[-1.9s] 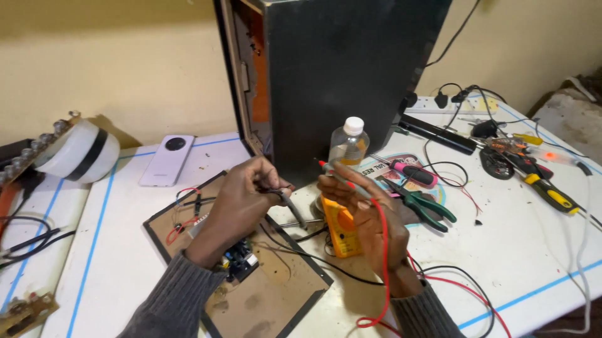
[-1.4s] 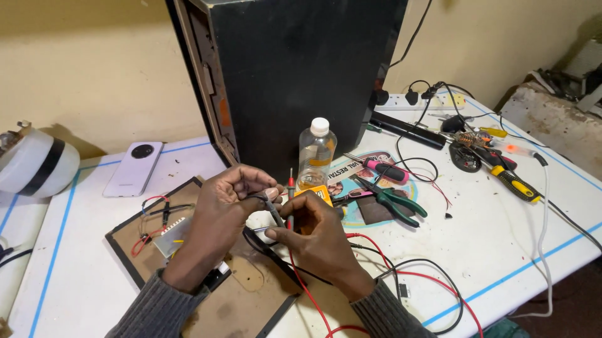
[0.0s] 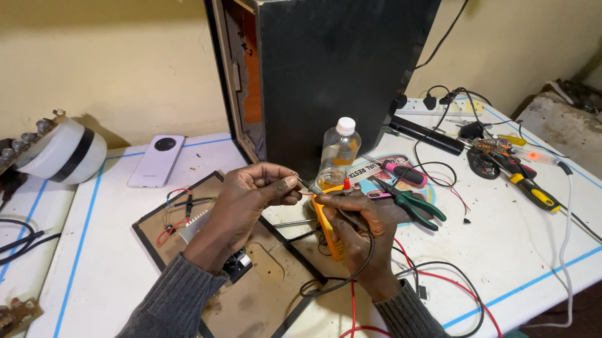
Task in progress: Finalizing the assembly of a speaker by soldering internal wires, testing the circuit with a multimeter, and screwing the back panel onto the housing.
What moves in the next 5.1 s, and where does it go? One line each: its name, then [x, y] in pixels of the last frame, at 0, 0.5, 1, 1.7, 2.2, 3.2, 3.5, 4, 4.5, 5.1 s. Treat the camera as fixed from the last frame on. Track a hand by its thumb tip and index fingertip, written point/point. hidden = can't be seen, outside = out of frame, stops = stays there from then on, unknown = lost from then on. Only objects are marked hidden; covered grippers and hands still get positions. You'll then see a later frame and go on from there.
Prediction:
red multimeter probe: [339, 189] [349, 184] [328, 197] [326, 200] hidden hidden [396, 212] [355, 218] stops
grey-black multimeter probe: [329, 203] [321, 200] [310, 210] [309, 223] [299, 232] [299, 240] [308, 232] stops
thin red and black speaker wire: [301, 191] [295, 178] [286, 182] [300, 194] [281, 196] [280, 201] [287, 204] [283, 207] stops
left hand: [295, 182]/[298, 177] [282, 171]/[286, 174] [277, 169]/[281, 176] [286, 175]/[291, 185] [284, 183]/[280, 194] [285, 189]/[281, 201] [286, 190]/[291, 198] [282, 190]/[287, 200] stops
right hand: [328, 210]/[325, 200] [336, 204]/[373, 153] [332, 202]/[325, 184] [319, 198]/[312, 200] [301, 214]/[302, 224] [304, 216]/[305, 225] [369, 203]/[366, 198] [346, 223]/[338, 212] [352, 219]/[341, 212] [340, 226]/[346, 212]

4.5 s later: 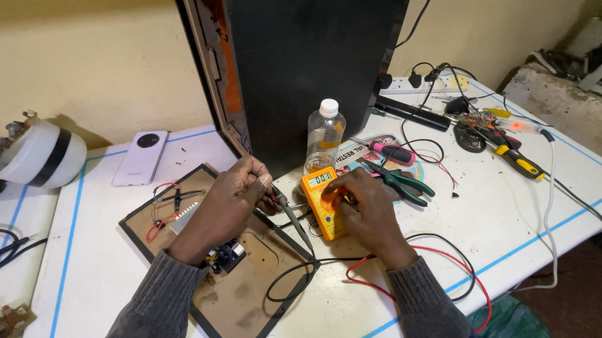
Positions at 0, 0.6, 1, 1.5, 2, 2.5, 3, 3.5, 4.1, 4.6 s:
red multimeter probe: [346, 196] [343, 196] [344, 199] [344, 200] [344, 202] [348, 214] [317, 228] [315, 230] [310, 217] [314, 210]
grey-black multimeter probe: [294, 222] [293, 220] [294, 220] [294, 220] [294, 220] [293, 214] [300, 200] [297, 200] [295, 203] [290, 195]
thin red and black speaker wire: [271, 194] [270, 196] [271, 196] [271, 194] [272, 195] [271, 190] [281, 186] [275, 189] [275, 196] [280, 201]
left hand: [263, 178]/[269, 186] [262, 178]/[268, 185] [263, 178]/[269, 186] [263, 179]/[268, 185] [263, 179]/[269, 186] [265, 174]/[273, 181] [277, 182]/[282, 179] [280, 187]/[287, 183] [278, 180]/[278, 189] [275, 176]/[279, 183]
right hand: [340, 200]/[329, 194] [329, 208]/[334, 195] [334, 207]/[329, 191] [332, 201]/[337, 197] [326, 199]/[342, 207] [315, 194]/[318, 183] [290, 207]/[302, 204] [289, 208]/[303, 206] [285, 211]/[297, 194] [290, 210]/[298, 201]

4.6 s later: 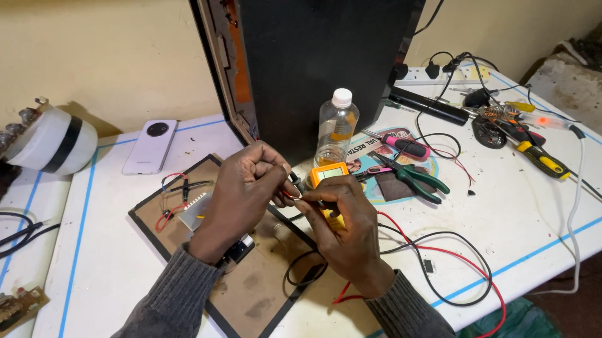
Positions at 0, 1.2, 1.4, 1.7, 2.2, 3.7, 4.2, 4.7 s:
red multimeter probe: [325, 205] [288, 257] [286, 255] [286, 256] [284, 257] [283, 258] [313, 221] [401, 162]
grey-black multimeter probe: [301, 188] [301, 204] [300, 202] [300, 202] [298, 202] [298, 202] [300, 197] [395, 151]
thin red and black speaker wire: [290, 194] [262, 229] [262, 227] [261, 227] [260, 228] [260, 228] [278, 178] [267, 138]
left hand: [286, 168]/[290, 176] [280, 173]/[282, 184] [278, 171]/[279, 182] [279, 168]/[279, 179] [278, 170]/[278, 180] [279, 169]/[278, 180] [277, 166]/[284, 179] [256, 156]/[250, 131]
right hand: [300, 204]/[309, 194] [258, 245]/[280, 254] [257, 249]/[279, 253] [260, 247]/[280, 253] [258, 249]/[280, 256] [256, 253]/[280, 255] [302, 217]/[302, 192] [392, 166]/[402, 143]

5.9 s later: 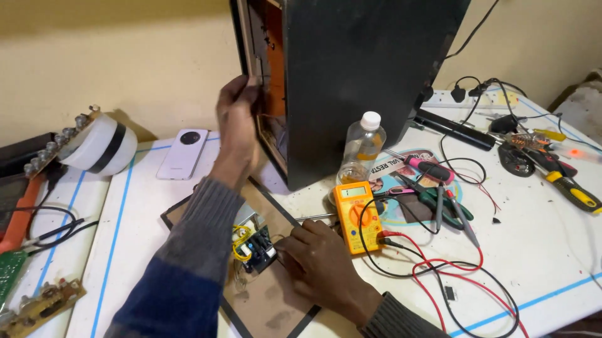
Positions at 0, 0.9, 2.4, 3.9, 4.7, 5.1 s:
speaker back panel with circuit board: [256, 252] [256, 252] [274, 256] [227, 186] [220, 83] [242, 90]
clear plastic bottle with white cap: [362, 148] [362, 148] [498, 168] [500, 159] stops
left hand: [252, 85]/[248, 76] [192, 195]/[195, 187] [197, 210]/[203, 215] [150, 167]/[173, 178] [245, 136]/[241, 120] [257, 140]/[264, 131]
right hand: [282, 253]/[280, 250] [343, 163]/[396, 112] [464, 170]/[511, 172] [278, 205]/[301, 189] [191, 7]/outside [230, 12]/outside

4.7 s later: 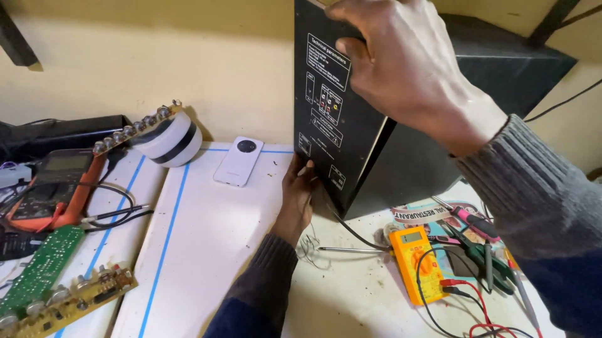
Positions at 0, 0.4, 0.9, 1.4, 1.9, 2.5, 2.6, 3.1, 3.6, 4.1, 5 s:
speaker back panel with circuit board: [334, 113] [341, 120] [351, 126] [364, 126] [368, 121] [378, 119] [380, 119] [408, 133] [410, 133] [391, 138] [404, 135]
black speaker cabinet: [428, 122] [428, 122] [428, 122] [428, 122] [428, 122] [447, 116] [447, 116] [462, 125] [459, 124] [440, 127] [450, 124]
left hand: [314, 159]/[308, 142] [322, 164]/[328, 157] [324, 171]/[331, 174] [326, 171]/[328, 167] [331, 177]/[323, 161] [328, 146]/[303, 134] [328, 138]/[325, 130] [329, 152]/[326, 165] [355, 162]/[346, 152] [357, 181]/[348, 162] [335, 156]/[349, 162]
right hand: [343, 45]/[333, 9] [359, 53]/[354, 23] [366, 64]/[361, 30] [387, 65]/[386, 38] [385, 111]/[416, 30] [403, 98]/[439, 36] [406, 84]/[436, 44] [469, 107]/[484, 68] [465, 76]/[493, 65] [463, 126]/[555, 65] [572, 241]/[579, 233]

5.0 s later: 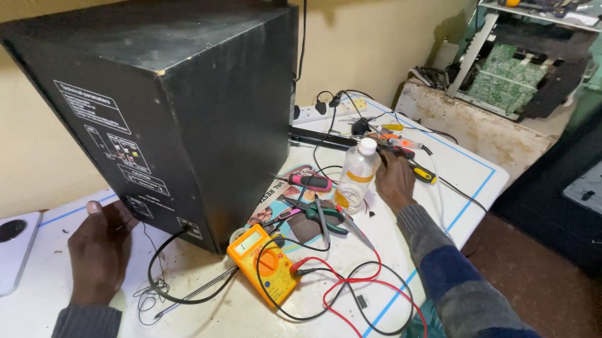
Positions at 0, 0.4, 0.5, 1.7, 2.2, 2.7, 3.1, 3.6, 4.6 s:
left hand: [93, 203]/[133, 195] [104, 202]/[130, 201] [107, 202]/[131, 199] [69, 185]/[95, 180] [75, 172]/[81, 166] [85, 160]/[83, 153] [88, 160]/[81, 150] [91, 161]/[76, 156] [90, 160]/[87, 163]
right hand: [381, 160]/[384, 150] [380, 157]/[379, 162] [380, 156]/[379, 164] [85, 194]/[93, 197] [175, 222]/[175, 216] [257, 226]/[256, 222] [309, 194]/[312, 193] [292, 197]/[291, 190] [288, 188]/[283, 185]

